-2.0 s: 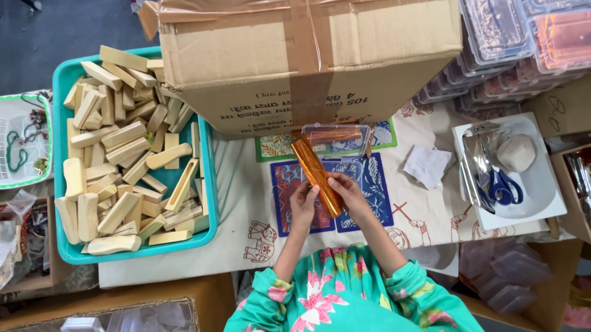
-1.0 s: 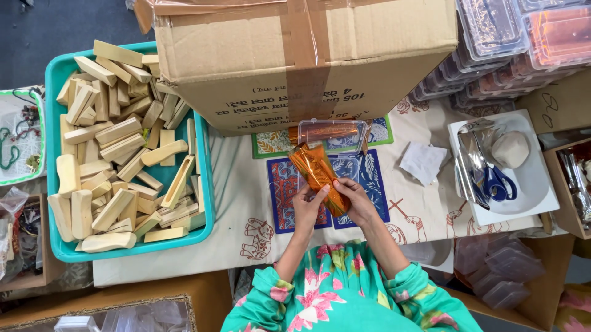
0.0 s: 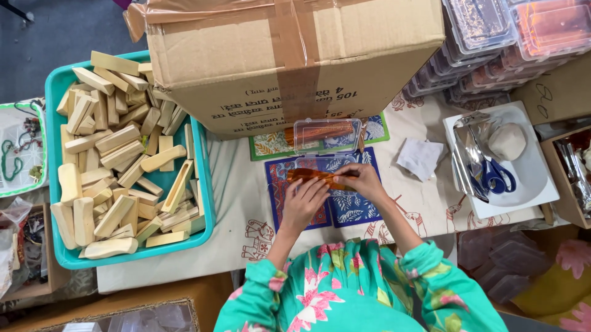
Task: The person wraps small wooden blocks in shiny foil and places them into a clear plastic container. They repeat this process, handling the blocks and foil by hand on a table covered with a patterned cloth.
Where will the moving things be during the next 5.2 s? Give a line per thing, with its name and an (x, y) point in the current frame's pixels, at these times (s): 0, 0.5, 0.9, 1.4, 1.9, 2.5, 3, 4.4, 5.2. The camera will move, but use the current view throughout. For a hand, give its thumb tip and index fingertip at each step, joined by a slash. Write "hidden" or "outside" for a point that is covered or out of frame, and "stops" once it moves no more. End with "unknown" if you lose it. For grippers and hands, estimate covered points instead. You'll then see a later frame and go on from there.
orange foil sheet: (319, 179) (332, 185) (326, 183) (329, 181) (331, 183) (331, 186) (329, 186) (319, 192) (322, 190)
left hand: (323, 194)/(321, 185) (321, 194)/(324, 176) (319, 193)/(319, 174) (321, 193)/(322, 171) (321, 194)/(323, 173) (321, 196)/(324, 177) (320, 196)/(322, 178) (303, 189)/(307, 177) (317, 199)/(310, 179)
right hand: (336, 180)/(335, 175) (337, 178)/(336, 172) (332, 196)/(330, 169) (339, 191)/(334, 168) (339, 194)/(336, 172) (354, 184)/(346, 162) (341, 188)/(347, 176) (335, 203)/(333, 183) (335, 202)/(332, 181)

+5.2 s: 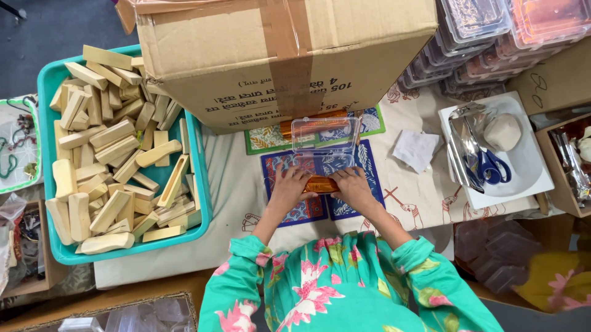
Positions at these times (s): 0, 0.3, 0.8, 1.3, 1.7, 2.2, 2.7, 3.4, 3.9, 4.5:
clear plastic container with hinged lid: (324, 152) (324, 152) (324, 152) (324, 152) (324, 152) (324, 152) (324, 152) (313, 153) stops
left hand: (315, 194)/(308, 174) (314, 202)/(309, 170) (302, 182)/(294, 176) (304, 179)/(302, 169) (312, 208)/(303, 179) (307, 202)/(307, 170) (314, 193)/(312, 176) (313, 197)/(310, 180) (313, 198)/(311, 176) (314, 196)/(310, 173)
right hand: (334, 197)/(331, 176) (334, 198)/(330, 176) (335, 199)/(330, 176) (336, 200)/(329, 178) (335, 199)/(329, 178) (335, 198)/(328, 177) (334, 199)/(328, 178) (349, 153)/(349, 137) (339, 140)/(332, 115) (343, 143)/(345, 122)

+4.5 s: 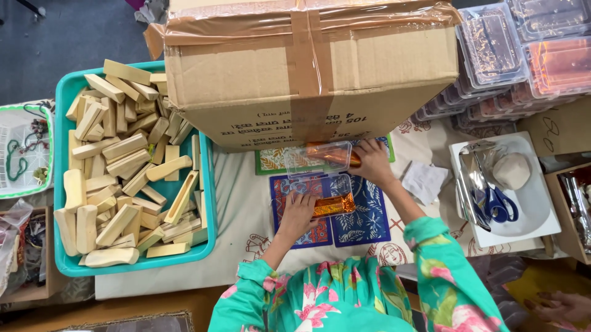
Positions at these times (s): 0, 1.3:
orange foil sheet: (331, 206) (318, 222)
orange foil roll: (333, 155) (329, 209)
left hand: (317, 219)/(314, 196) (313, 209)/(290, 190)
right hand: (349, 169)/(353, 148) (345, 221)/(350, 201)

